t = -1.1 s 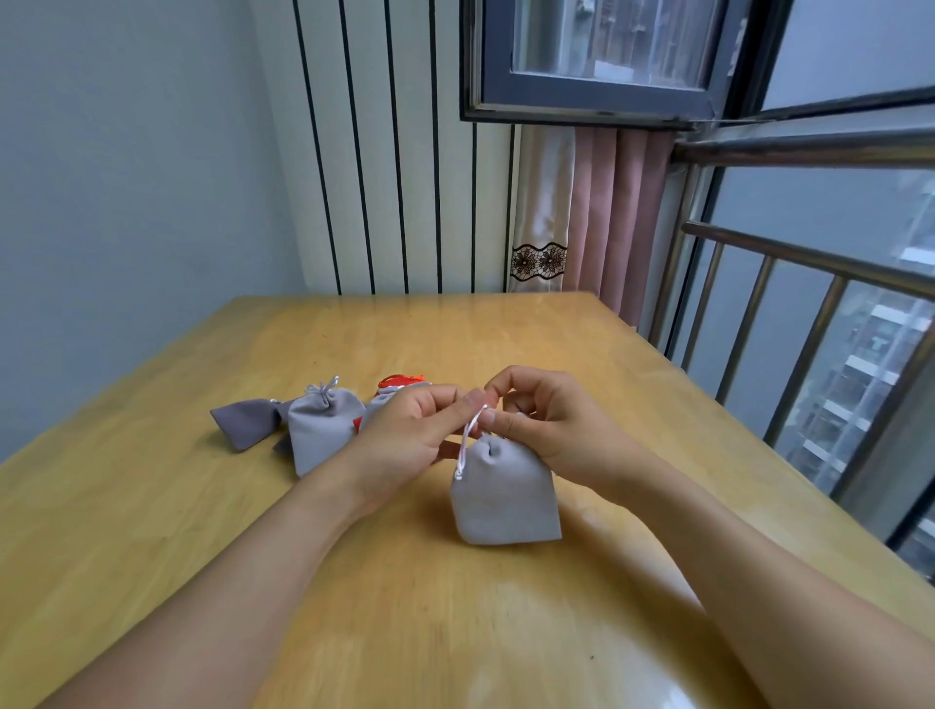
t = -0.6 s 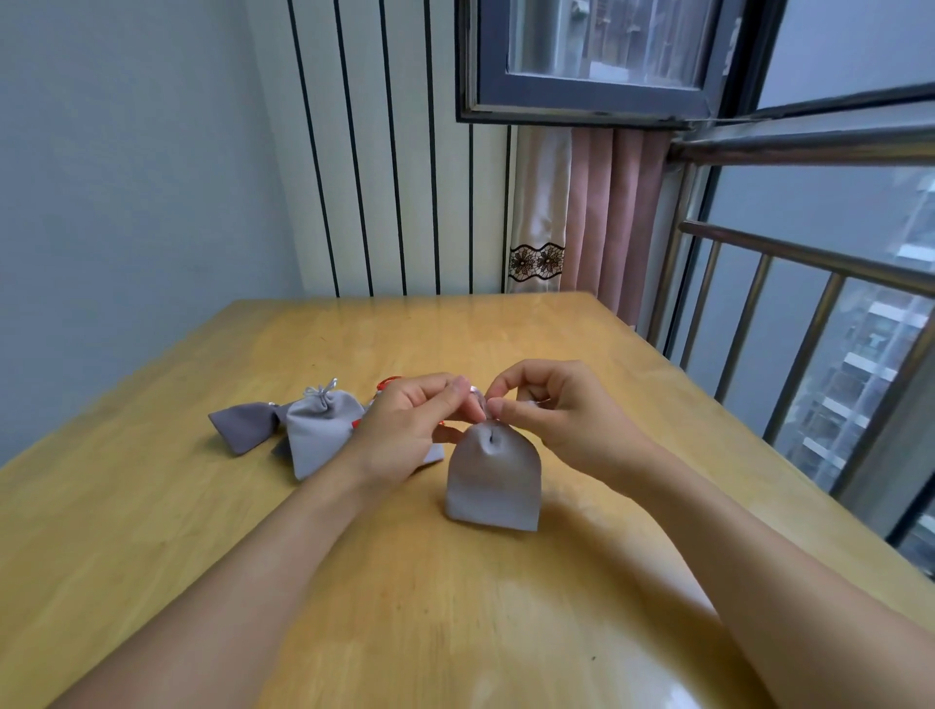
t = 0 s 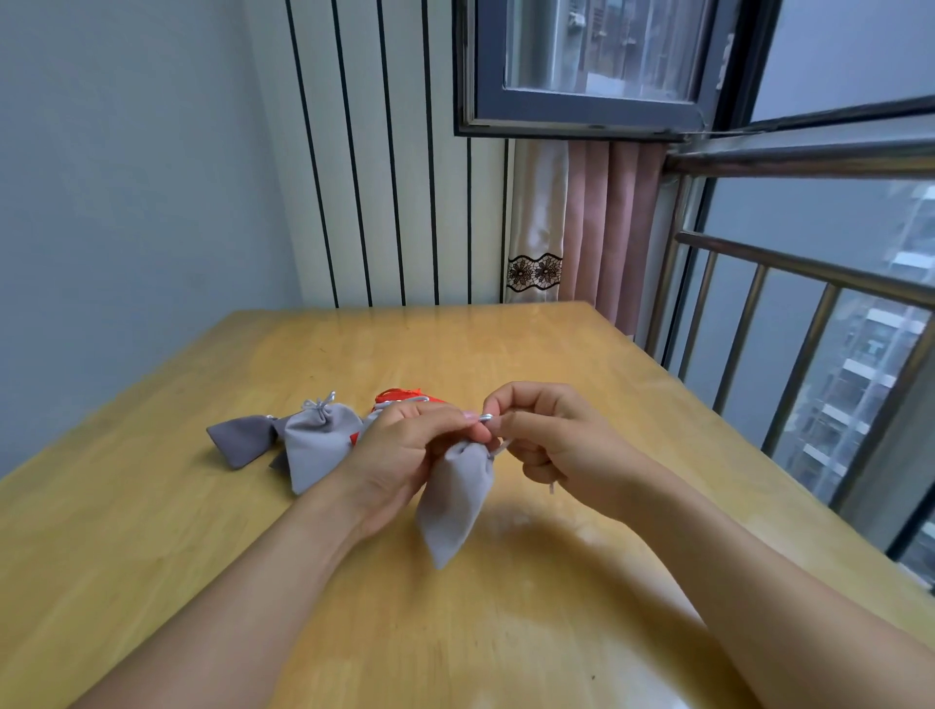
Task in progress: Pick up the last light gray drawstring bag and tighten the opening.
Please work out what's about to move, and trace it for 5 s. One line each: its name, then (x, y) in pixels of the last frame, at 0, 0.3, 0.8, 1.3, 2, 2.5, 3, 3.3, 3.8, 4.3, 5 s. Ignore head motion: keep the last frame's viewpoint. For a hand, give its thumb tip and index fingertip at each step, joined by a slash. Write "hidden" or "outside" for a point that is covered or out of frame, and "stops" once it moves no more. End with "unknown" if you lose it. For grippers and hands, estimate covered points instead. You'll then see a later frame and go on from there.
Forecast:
light gray drawstring bag: (456, 497) (456, 495) (453, 482) (462, 508) (498, 480) (491, 473) (492, 478) (509, 481) (500, 484) (515, 487) (481, 445)
left hand: (476, 416)/(488, 442) (484, 428)/(487, 436) (474, 411)/(482, 411) (491, 450)/(498, 409) (489, 423)/(485, 400) (479, 411)/(478, 414) (488, 414)/(477, 397) (482, 426)/(483, 416) (481, 423)/(488, 417) (489, 427)/(503, 426) (459, 395)/(464, 397)
right hand: (495, 427)/(491, 429) (497, 429)/(496, 432) (495, 431)/(499, 439) (485, 445)/(481, 449) (489, 419)/(492, 432) (481, 422)/(473, 428) (484, 419)/(473, 449) (488, 417)/(476, 449) (485, 421)/(475, 438) (491, 413)/(486, 432) (508, 390)/(513, 408)

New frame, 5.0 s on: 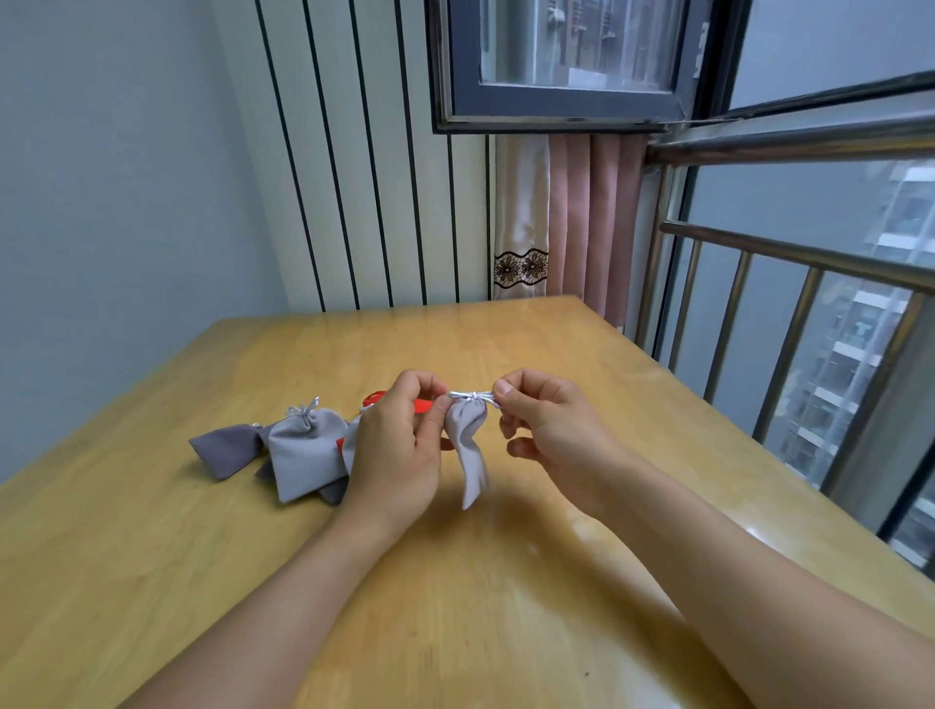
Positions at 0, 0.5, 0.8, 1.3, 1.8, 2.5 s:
left hand: (444, 396)/(449, 398) (461, 406)/(466, 384) (447, 396)/(452, 404) (441, 384)/(443, 398) (493, 419)/(448, 379) (429, 445)/(422, 439)
right hand: (493, 388)/(498, 407) (491, 386)/(487, 404) (484, 391)/(482, 408) (491, 389)/(493, 411) (505, 374)/(506, 396) (474, 429)/(489, 426)

